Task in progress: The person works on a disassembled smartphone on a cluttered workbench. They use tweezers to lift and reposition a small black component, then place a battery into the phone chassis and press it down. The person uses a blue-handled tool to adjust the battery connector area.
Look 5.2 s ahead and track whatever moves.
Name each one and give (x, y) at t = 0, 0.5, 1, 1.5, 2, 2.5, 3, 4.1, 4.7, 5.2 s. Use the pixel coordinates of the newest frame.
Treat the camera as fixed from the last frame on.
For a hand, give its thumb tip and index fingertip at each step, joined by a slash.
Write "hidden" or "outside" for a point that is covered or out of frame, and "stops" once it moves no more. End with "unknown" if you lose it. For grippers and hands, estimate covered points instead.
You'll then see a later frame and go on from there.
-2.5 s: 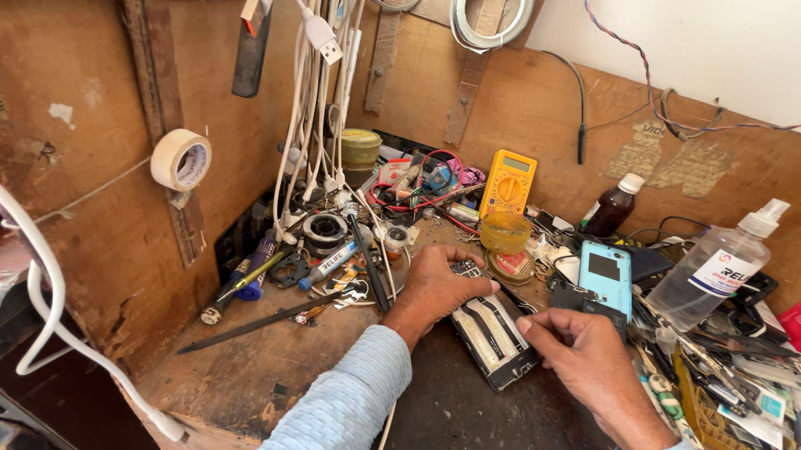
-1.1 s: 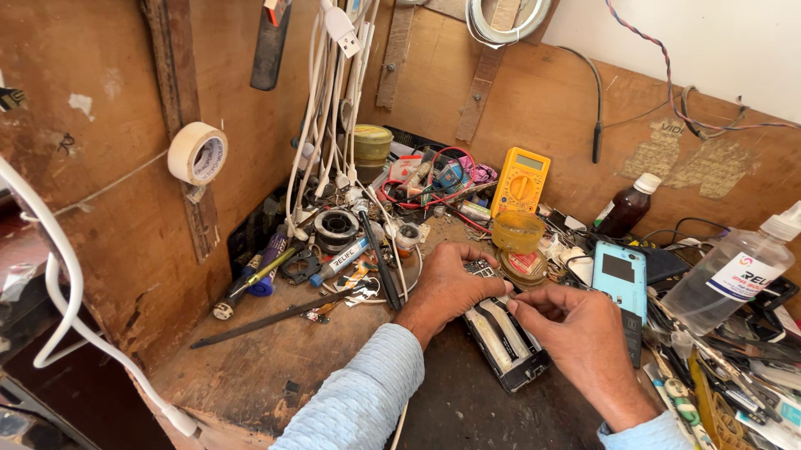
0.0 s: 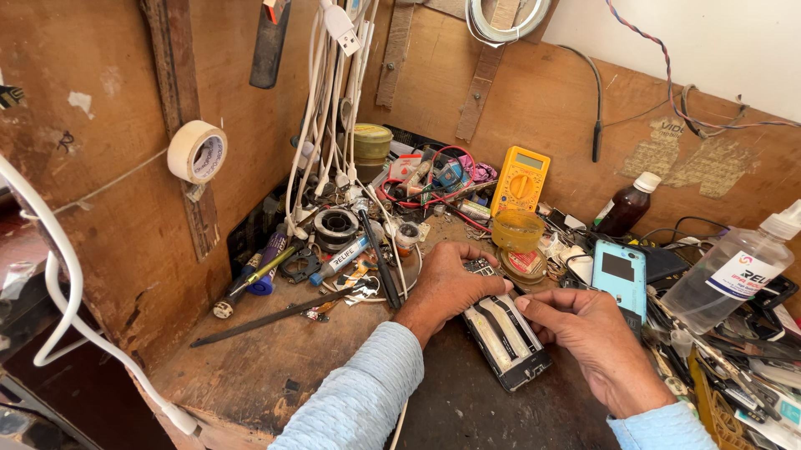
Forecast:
right hand: (524, 304)/(517, 306) (525, 315)/(520, 317) (538, 331)/(531, 336) (518, 309)/(512, 322) (514, 301)/(511, 312) (518, 309)/(517, 314) (521, 320)/(521, 323) (540, 342)/(539, 345) (532, 350)/(539, 297) (523, 342)/(515, 290)

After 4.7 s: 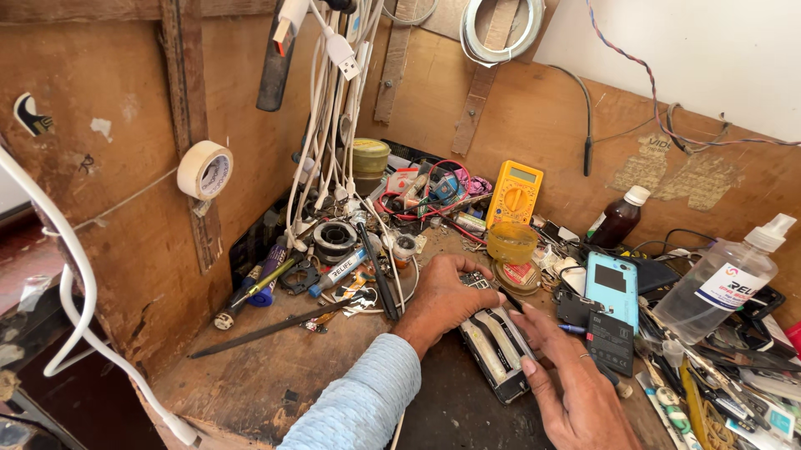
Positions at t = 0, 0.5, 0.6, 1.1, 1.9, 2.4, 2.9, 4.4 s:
disassembled smartphone chassis: (492, 341) (491, 340) (489, 339) (488, 336) (492, 329) (494, 325) (508, 322) (450, 318)
left hand: (499, 301)/(487, 282) (497, 300)/(485, 280) (495, 299)/(483, 280) (493, 268)/(476, 273) (451, 237)/(473, 255) (468, 277)/(473, 274) (487, 266)/(488, 275) (443, 318)/(443, 308)
right hand: (528, 360)/(534, 308) (518, 353)/(510, 301) (517, 351)/(510, 302) (533, 343)/(540, 306) (481, 368)/(531, 297) (484, 362)/(543, 293) (489, 354)/(558, 292) (556, 336)/(565, 320)

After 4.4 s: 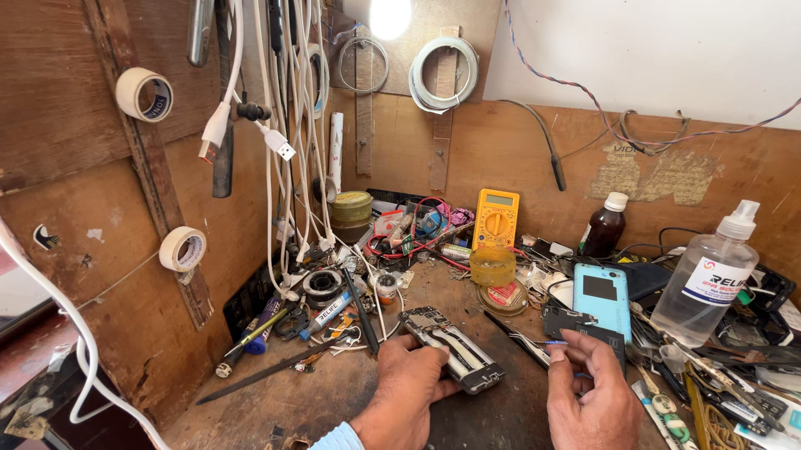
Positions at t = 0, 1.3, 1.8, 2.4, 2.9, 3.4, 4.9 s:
disassembled smartphone chassis: (449, 347) (454, 358) (453, 357) (451, 374) stops
small black cover plate: (564, 321) (562, 325) (564, 315) (519, 305) (477, 323) (476, 319) (484, 323)
left hand: (444, 348)/(446, 339) (468, 390)/(434, 331) (471, 389)/(438, 327) (454, 344)/(440, 310) (461, 331)/(457, 322) (453, 316)/(455, 313) (474, 337)/(466, 329)
right hand: (559, 354)/(568, 337) (567, 335)/(553, 305) (558, 322)/(556, 296) (521, 289)/(521, 285) (492, 316)/(492, 318) (497, 324)/(498, 317) (502, 334)/(497, 331)

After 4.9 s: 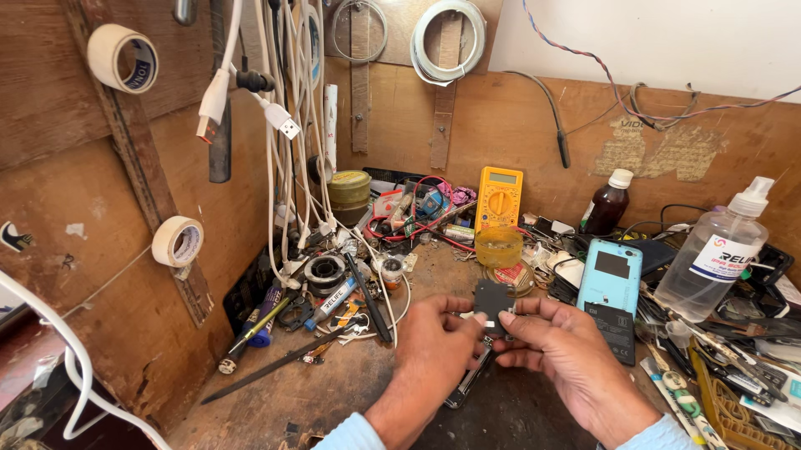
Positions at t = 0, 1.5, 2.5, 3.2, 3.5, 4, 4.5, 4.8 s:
disassembled smartphone chassis: (471, 373) (471, 373) (468, 345) (470, 347) (469, 339) (478, 342) (480, 334) (480, 335)
small black cover plate: (493, 306) (488, 305) (483, 318) (484, 321) (482, 310) (491, 296) stops
left hand: (480, 320)/(470, 311) (468, 290)/(476, 282) (485, 382)/(447, 318) (483, 374)/(439, 314) (489, 367)/(428, 300) (482, 323)/(447, 280) (470, 314)/(480, 288) (469, 312)/(478, 287)
right hand: (508, 315)/(502, 312) (520, 289)/(513, 282) (501, 312)/(506, 314) (507, 314)/(514, 311) (511, 324)/(516, 326) (504, 327)/(494, 332) (518, 299)/(536, 285) (485, 309)/(493, 268)

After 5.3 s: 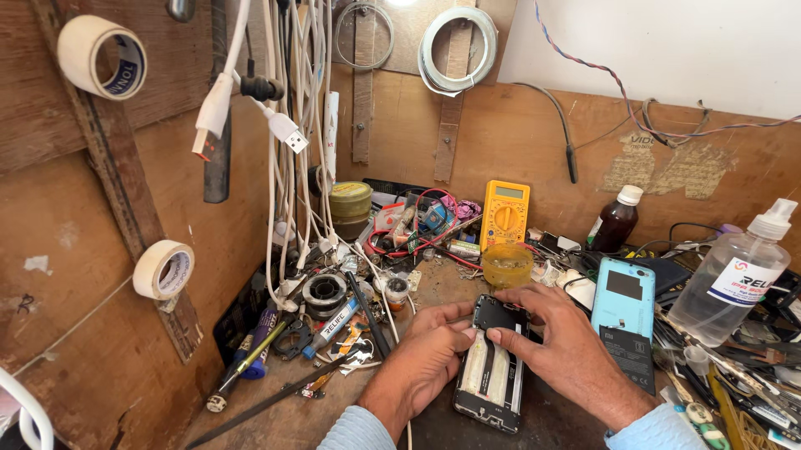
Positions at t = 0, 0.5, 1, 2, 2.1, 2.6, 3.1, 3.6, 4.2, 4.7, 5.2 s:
disassembled smartphone chassis: (493, 364) (489, 369) (484, 368) (491, 366) (489, 365) (484, 361) (482, 356) (476, 356) (484, 362) stops
small black cover plate: (499, 316) (498, 322) (491, 320) (495, 318) (491, 319) (486, 314) (481, 311) (480, 313) (484, 318) stops
left hand: (474, 332)/(486, 306) (481, 312)/(485, 312) (478, 317)/(470, 301) (492, 323)/(492, 310) (487, 323)/(485, 308) (481, 320)/(483, 306) (477, 317)/(478, 305) (478, 339)/(472, 301) (482, 345)/(481, 294) (472, 352)/(489, 314) (472, 354)/(491, 312)
right hand: (488, 336)/(496, 296) (486, 340)/(495, 299) (511, 305)/(507, 317) (515, 301)/(514, 310) (514, 304)/(511, 312) (502, 324)/(500, 327) (510, 327)/(504, 329) (502, 330)/(502, 330) (481, 334)/(480, 294) (484, 341)/(481, 292) (487, 338)/(483, 297)

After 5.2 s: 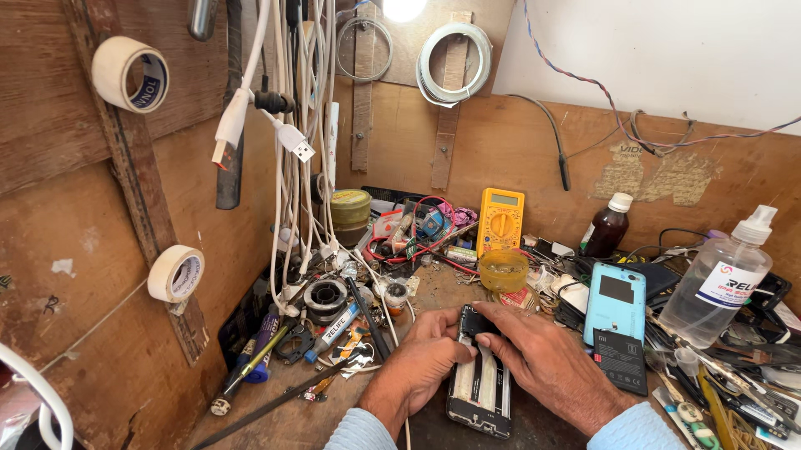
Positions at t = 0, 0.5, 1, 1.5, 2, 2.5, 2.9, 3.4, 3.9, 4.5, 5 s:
disassembled smartphone chassis: (481, 370) (482, 371) (482, 368) (477, 367) (474, 359) (469, 356) (469, 357) (471, 356) stops
curved metal tweezers: hidden hidden hidden hidden (568, 356) (565, 357) (566, 353) (561, 347) (597, 320) (529, 331) (526, 325)
left hand: (470, 358)/(488, 317) (474, 355)/(491, 317) (480, 341)/(490, 320) (480, 330)/(493, 326) (467, 328)/(471, 301) (460, 326)/(460, 301) (462, 325)/(462, 298) (465, 324)/(467, 298) (465, 322)/(474, 301) (465, 323)/(474, 303) (470, 325)/(481, 304)
right hand: (485, 342)/(480, 302) (491, 341)/(482, 309) (494, 337)/(487, 310) (489, 336)/(493, 321) (560, 357)/(579, 348) (580, 364)/(585, 360) (563, 355)/(580, 358) (549, 349)/(567, 354) (583, 298)/(590, 291) (527, 329)/(536, 347) (520, 327)/(528, 334)

